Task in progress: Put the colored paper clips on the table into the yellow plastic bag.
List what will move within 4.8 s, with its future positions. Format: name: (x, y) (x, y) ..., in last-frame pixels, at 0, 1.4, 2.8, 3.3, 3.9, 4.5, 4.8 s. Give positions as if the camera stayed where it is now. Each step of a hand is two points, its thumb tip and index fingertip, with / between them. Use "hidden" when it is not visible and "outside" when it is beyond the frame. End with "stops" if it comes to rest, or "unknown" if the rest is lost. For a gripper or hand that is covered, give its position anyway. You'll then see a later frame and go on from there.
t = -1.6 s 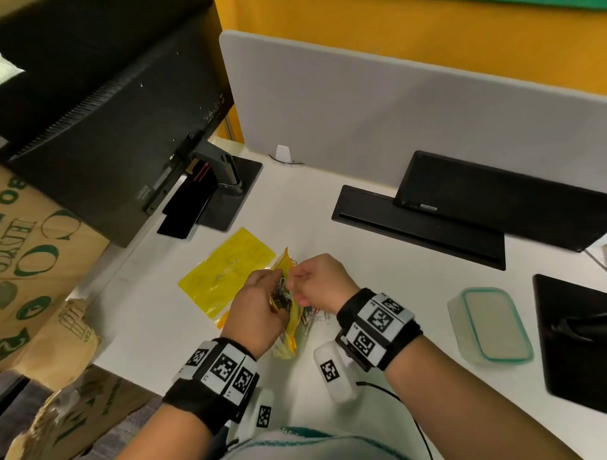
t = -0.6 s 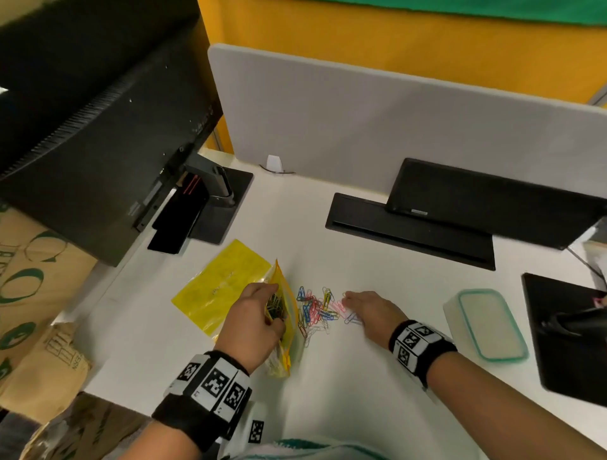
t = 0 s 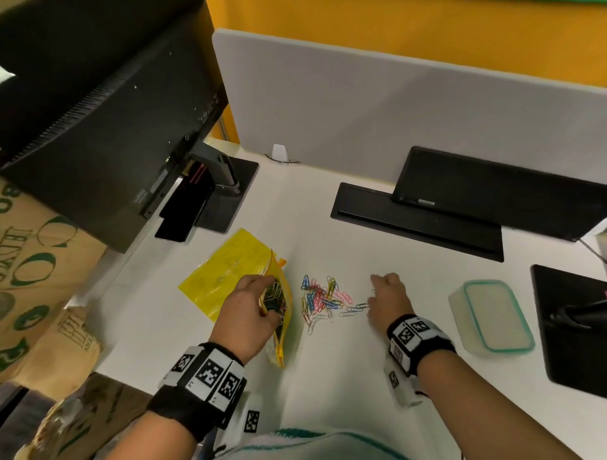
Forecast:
yellow zip bag of paper clips: (278, 313) (296, 313) (294, 307) (291, 310) (288, 299) stops
colored paper clips: (323, 298) (311, 296) (327, 304) (305, 294) (320, 305) (317, 310) (316, 313)
left hand: (274, 312)/(276, 275) (299, 313)/(296, 272) (296, 309)/(295, 269) (297, 313)/(294, 269) (281, 303)/(283, 267) (284, 299)/(282, 261) (285, 300)/(284, 264)
right hand: (374, 296)/(373, 274) (305, 305)/(311, 302) (361, 306)/(352, 302) (300, 300)/(306, 299) (333, 259)/(327, 245) (350, 306)/(340, 302) (342, 317)/(334, 311)

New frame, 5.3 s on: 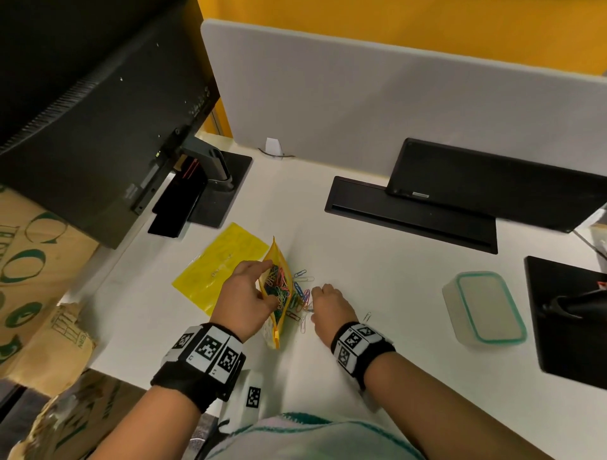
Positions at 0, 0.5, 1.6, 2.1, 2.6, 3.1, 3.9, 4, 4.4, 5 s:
yellow zip bag of paper clips: (278, 294) (284, 294) (262, 294) (250, 310) (276, 305) (286, 306) (258, 300) (256, 300) (261, 299) (269, 300)
colored paper clips: (303, 298) (333, 284) (302, 301) (301, 311) (331, 324) (309, 276) (304, 323) (304, 323) (320, 329) (341, 335)
left hand: (275, 296)/(273, 259) (287, 299)/(282, 258) (254, 297)/(254, 259) (242, 312)/(245, 274) (271, 307)/(276, 269) (286, 307)/(289, 266) (250, 303)/(251, 265) (249, 305)/(249, 267) (254, 303)/(255, 265) (263, 303)/(264, 265)
right hand: (318, 315)/(316, 296) (333, 292)/(324, 283) (343, 304)/(339, 308) (308, 327)/(297, 300) (355, 362)/(342, 348) (306, 287)/(304, 277) (342, 287)/(328, 273) (324, 295)/(312, 285) (316, 316)/(312, 317) (338, 353)/(326, 307)

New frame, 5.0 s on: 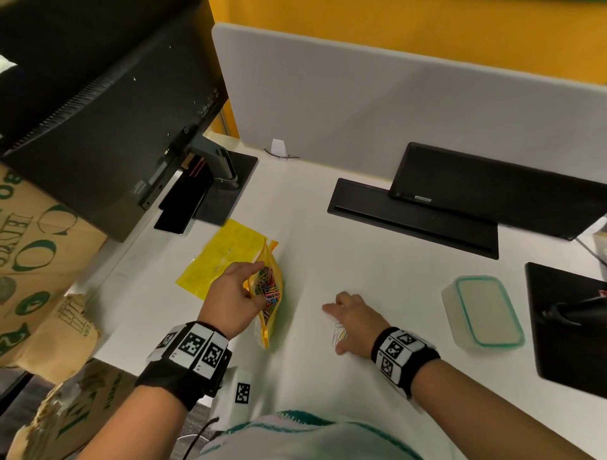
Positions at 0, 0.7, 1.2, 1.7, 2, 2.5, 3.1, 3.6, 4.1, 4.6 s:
yellow zip bag of paper clips: (269, 296) (270, 295) (275, 298) (282, 299) (284, 303) (281, 299) (269, 298) stops
colored paper clips: (339, 333) (336, 335) (332, 333) (353, 320) (287, 271) (320, 343) (305, 320) (316, 340) (318, 335) hidden
left hand: (263, 299)/(265, 262) (266, 299)/(269, 263) (270, 302)/(273, 265) (282, 302)/(282, 264) (287, 303)/(287, 264) (280, 302)/(280, 263) (268, 301)/(268, 264) (263, 301)/(262, 264) (265, 301)/(265, 264) (267, 301)/(269, 264)
right hand: (336, 351)/(325, 306) (338, 344)/(327, 319) (346, 331)/(333, 331) (361, 315)/(354, 312) (290, 278)/(288, 272) (320, 268)/(318, 259) (321, 324)/(311, 317) (320, 354)/(306, 324) (328, 335)/(322, 330) (342, 382)/(326, 360)

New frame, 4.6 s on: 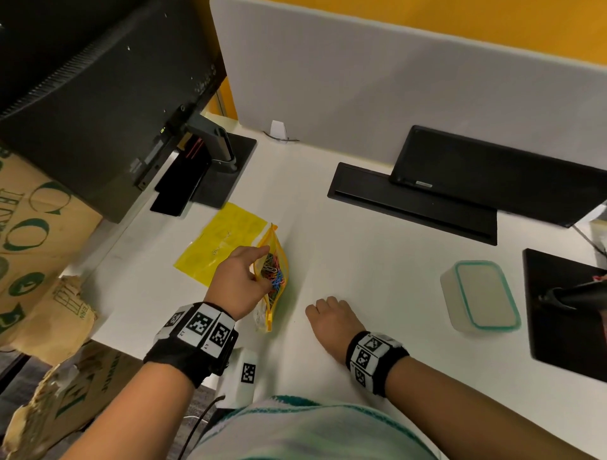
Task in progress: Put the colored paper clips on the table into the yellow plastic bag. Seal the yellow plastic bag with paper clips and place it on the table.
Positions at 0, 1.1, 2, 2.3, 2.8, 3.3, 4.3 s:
yellow zip bag of paper clips: (271, 280) (275, 285) (293, 282) (305, 261) (309, 241) (306, 236) (353, 225)
colored paper clips: hidden (277, 266) (284, 262) (301, 265) hidden hidden (351, 228)
left hand: (268, 283)/(270, 246) (277, 281)/(279, 245) (294, 274)/(288, 240) (301, 262)/(289, 230) (327, 278)/(329, 274) (346, 260)/(343, 257) (341, 272)/(345, 241)
right hand: (341, 363)/(325, 342) (275, 268)/(265, 248) (291, 254)/(298, 249) (300, 306)/(332, 305) (360, 273)/(355, 279) (345, 266)/(352, 277) (465, 293)/(483, 275)

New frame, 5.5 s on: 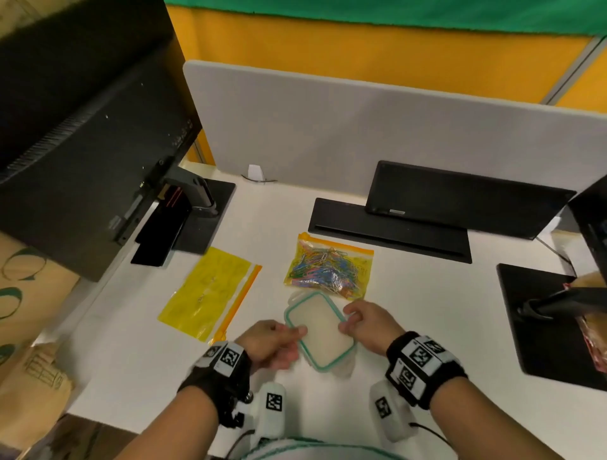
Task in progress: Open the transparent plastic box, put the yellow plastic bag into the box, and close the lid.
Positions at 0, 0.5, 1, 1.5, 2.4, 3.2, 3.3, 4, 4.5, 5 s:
empty yellow zip bag: (211, 295) (211, 295) (213, 286) (313, 277) (321, 315) (327, 321) (323, 329) (338, 327) (342, 332) (342, 332)
transparent plastic box: (321, 336) (323, 323) (322, 321) hidden hidden (327, 301) (330, 302) (336, 333) (337, 344) (339, 337)
clear lid with teal rim: (321, 330) (325, 316) (400, 300) (404, 304) (420, 316) (420, 316) (420, 316) (401, 300) (381, 295) (342, 317)
left hand: (306, 327)/(293, 336) (311, 309)/(296, 314) (229, 308)/(228, 301) (270, 279)/(272, 282) (297, 301)/(293, 291) (321, 311)/(320, 296) (319, 313)/(323, 303) (320, 319)/(313, 312) (317, 318)/(323, 310) (300, 300)/(308, 302)
right hand: (337, 322)/(344, 320) (339, 320)/(346, 323) (405, 321)/(403, 315) (334, 278)/(323, 267) (345, 309)/(343, 295) (318, 334)/(318, 307) (323, 331)/(320, 312) (386, 334)/(388, 312) (404, 302)/(404, 293) (362, 325)/(372, 327)

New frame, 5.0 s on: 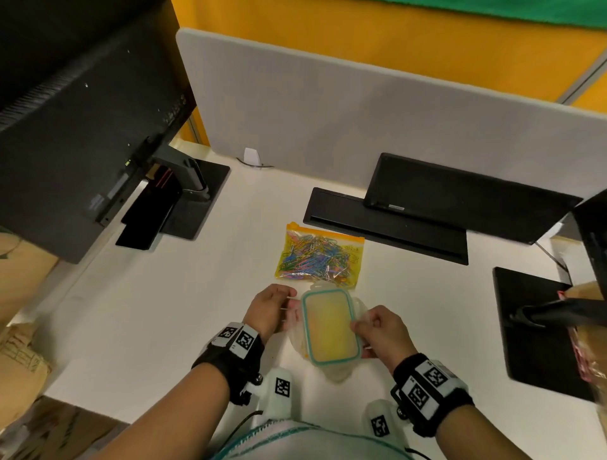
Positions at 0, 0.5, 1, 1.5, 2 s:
empty yellow zip bag: (330, 328) (330, 328) (330, 328) (330, 328) (397, 299)
transparent plastic box: (328, 332) (330, 333) (329, 336) (326, 336) (390, 306)
clear lid with teal rim: (330, 326) (338, 331) (336, 335) (343, 332) (405, 294)
left hand: (290, 294)/(298, 297) (313, 313)/(303, 306) (313, 313)/(301, 335) (331, 304)/(335, 286) (307, 324)/(307, 309)
right hand: (352, 323)/(362, 325) (355, 325)/(357, 312) (351, 330)/(355, 337) (331, 403)/(329, 349) (386, 367)/(387, 328)

